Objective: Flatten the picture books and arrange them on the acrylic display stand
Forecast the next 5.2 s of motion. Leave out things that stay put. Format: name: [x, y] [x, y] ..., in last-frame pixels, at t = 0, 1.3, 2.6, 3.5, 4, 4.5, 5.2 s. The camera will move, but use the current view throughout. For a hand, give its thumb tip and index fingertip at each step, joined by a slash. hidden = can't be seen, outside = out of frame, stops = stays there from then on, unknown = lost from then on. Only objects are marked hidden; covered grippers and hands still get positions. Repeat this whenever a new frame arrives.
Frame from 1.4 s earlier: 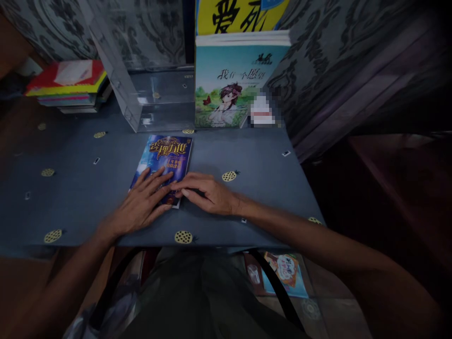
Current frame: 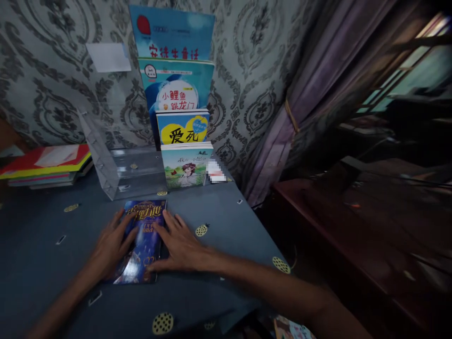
dark blue paperback with gold title: [140, 237] [136, 232] [156, 214] [158, 221] [157, 218] [155, 220] [150, 222]
left hand: [135, 227]/[136, 215] [124, 220]/[125, 209] [157, 224]/[156, 217] [159, 232]/[158, 226] [159, 230]/[159, 221] [159, 229]/[157, 224] [161, 232]/[156, 229]
right hand: [144, 274]/[152, 221] [156, 237]/[152, 215] [184, 216]/[188, 208] [186, 221]/[180, 207] [187, 196]/[180, 183] [182, 207]/[174, 205] [183, 235]/[182, 233]

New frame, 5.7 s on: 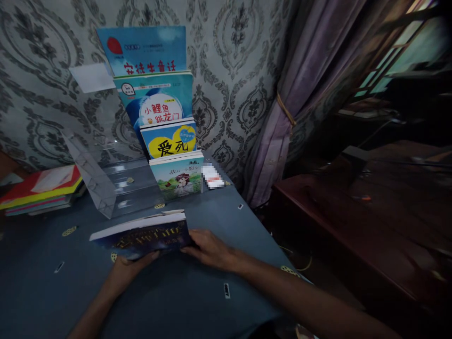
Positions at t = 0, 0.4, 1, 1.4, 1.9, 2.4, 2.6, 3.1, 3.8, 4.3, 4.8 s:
dark blue paperback with gold title: [144, 240] [158, 229] [177, 216] [183, 220] [186, 220] [174, 227] [169, 227] [170, 217] [178, 203] [180, 193] [179, 192]
left hand: [159, 249]/[154, 245] [165, 240]/[162, 239] [175, 228]/[174, 217] [175, 230]/[176, 220] [174, 231]/[177, 219] [173, 234]/[173, 231] [173, 235]/[172, 232] [164, 232]/[161, 234] [165, 217]/[163, 212] [169, 207]/[166, 195] [171, 205]/[169, 194]
right hand: [180, 250]/[181, 248] [184, 240]/[185, 239] [189, 227]/[191, 225] [189, 227]/[198, 233] [188, 227]/[199, 233] [189, 227]/[191, 227] [189, 227]/[192, 225] [193, 222]/[192, 216] [196, 208]/[195, 205] [194, 198]/[193, 194] [195, 195]/[194, 190]

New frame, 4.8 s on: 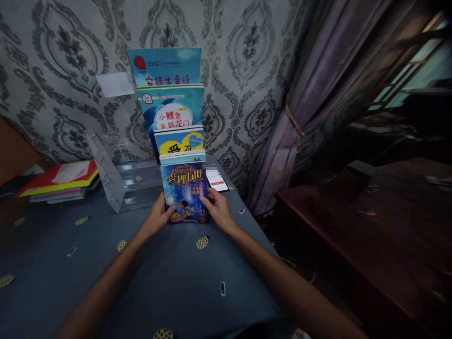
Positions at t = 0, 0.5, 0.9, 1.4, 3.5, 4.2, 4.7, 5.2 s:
dark blue paperback with gold title: [184, 193] [185, 186] [186, 191] [186, 188] [183, 165] stops
left hand: [176, 204]/[175, 194] [176, 200]/[174, 189] [176, 204]/[173, 193] [175, 201]/[173, 190] [172, 181]/[170, 170] [169, 179]/[167, 175] stops
right hand: [199, 196]/[199, 192] [199, 192]/[198, 187] [197, 199]/[200, 191] [197, 196]/[200, 188] [194, 172]/[196, 162] [195, 172]/[197, 162] unknown

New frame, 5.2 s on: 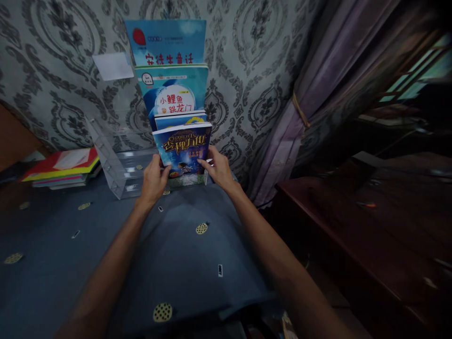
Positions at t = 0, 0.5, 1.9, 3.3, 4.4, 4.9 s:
dark blue paperback with gold title: [184, 152] [184, 155] [185, 162] [185, 165] stops
left hand: [169, 166]/[166, 165] [169, 168]/[166, 167] [171, 172]/[167, 170] [172, 175]/[165, 169] [171, 168]/[163, 152] [170, 167]/[163, 152]
right hand: [196, 159]/[199, 150] [196, 161]/[201, 159] [198, 167]/[201, 159] [200, 170]/[203, 159] [197, 165]/[200, 150] [197, 164]/[199, 152]

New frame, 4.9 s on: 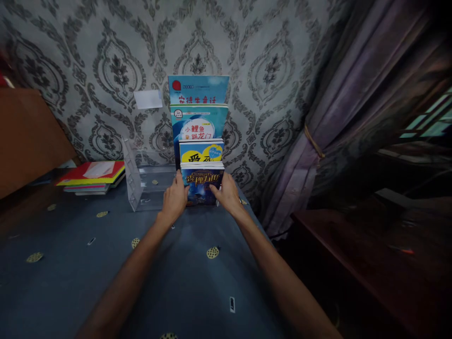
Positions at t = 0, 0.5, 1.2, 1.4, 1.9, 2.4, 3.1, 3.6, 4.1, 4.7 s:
left hand: [187, 186]/[181, 171] [186, 186]/[181, 170] [183, 180]/[181, 166] [183, 180]/[182, 167] [183, 180]/[182, 166] [185, 183]/[179, 163] [186, 184]/[182, 163] [174, 172]/[174, 157] [178, 180]/[175, 163] [175, 187]/[184, 178]
right hand: [211, 185]/[214, 173] [211, 186]/[216, 174] [216, 172]/[223, 161] [219, 169]/[221, 160] [217, 169]/[221, 161] [220, 166]/[224, 159] [217, 167]/[221, 160] [209, 170]/[207, 159] [195, 177]/[193, 163] [216, 185]/[224, 176]

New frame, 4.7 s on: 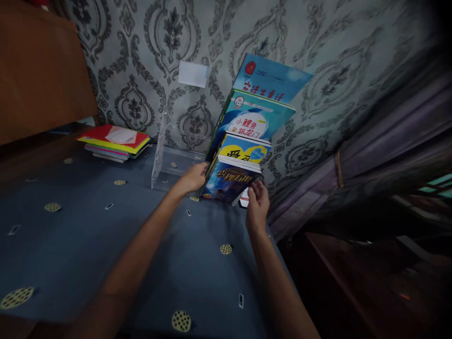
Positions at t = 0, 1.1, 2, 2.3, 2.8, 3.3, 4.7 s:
right hand: [250, 186]/[255, 179] [270, 157]/[264, 150] [233, 175]/[235, 159] [267, 180]/[277, 163] [240, 209]/[247, 194] [226, 213]/[217, 208] [224, 211]/[215, 210]

